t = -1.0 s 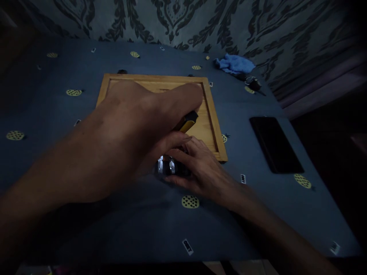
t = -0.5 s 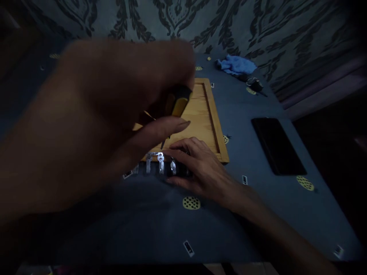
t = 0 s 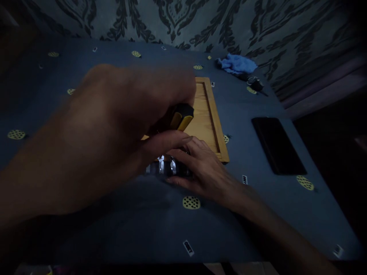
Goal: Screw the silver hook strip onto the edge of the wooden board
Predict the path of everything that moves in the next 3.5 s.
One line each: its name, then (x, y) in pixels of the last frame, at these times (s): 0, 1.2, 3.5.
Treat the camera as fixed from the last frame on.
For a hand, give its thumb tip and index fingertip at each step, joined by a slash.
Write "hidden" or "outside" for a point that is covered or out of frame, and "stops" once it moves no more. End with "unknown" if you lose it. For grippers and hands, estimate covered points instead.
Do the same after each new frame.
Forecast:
yellow and black screwdriver: (179, 122) hidden (170, 134)

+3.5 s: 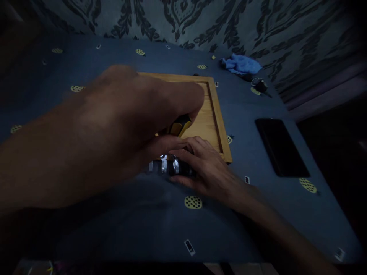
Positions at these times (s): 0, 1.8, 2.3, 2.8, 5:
yellow and black screwdriver: (178, 128) hidden (152, 125) (151, 125) hidden
right hand: (169, 174)/(166, 153) (176, 181)/(172, 156) (174, 175)/(168, 153) (174, 176)/(168, 152) (163, 174)/(159, 150)

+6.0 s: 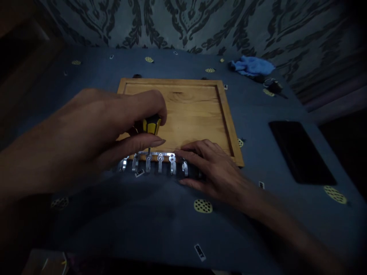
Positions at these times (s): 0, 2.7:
yellow and black screwdriver: (151, 130) (128, 131)
left hand: (163, 139)/(156, 127) (135, 145)/(133, 130)
right hand: (179, 176)/(173, 153) (150, 184)/(150, 156)

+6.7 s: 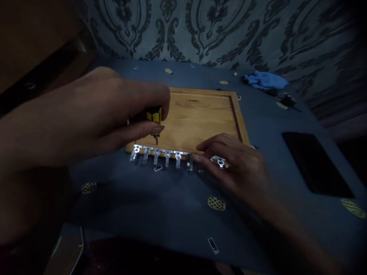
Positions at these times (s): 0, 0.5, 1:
yellow and black screwdriver: (154, 121) (174, 120) (165, 116)
left hand: (155, 128)/(150, 117) (173, 122)/(178, 118) (168, 121)/(165, 120)
right hand: (195, 155)/(201, 161) (225, 144)/(227, 155) (256, 128)/(245, 137)

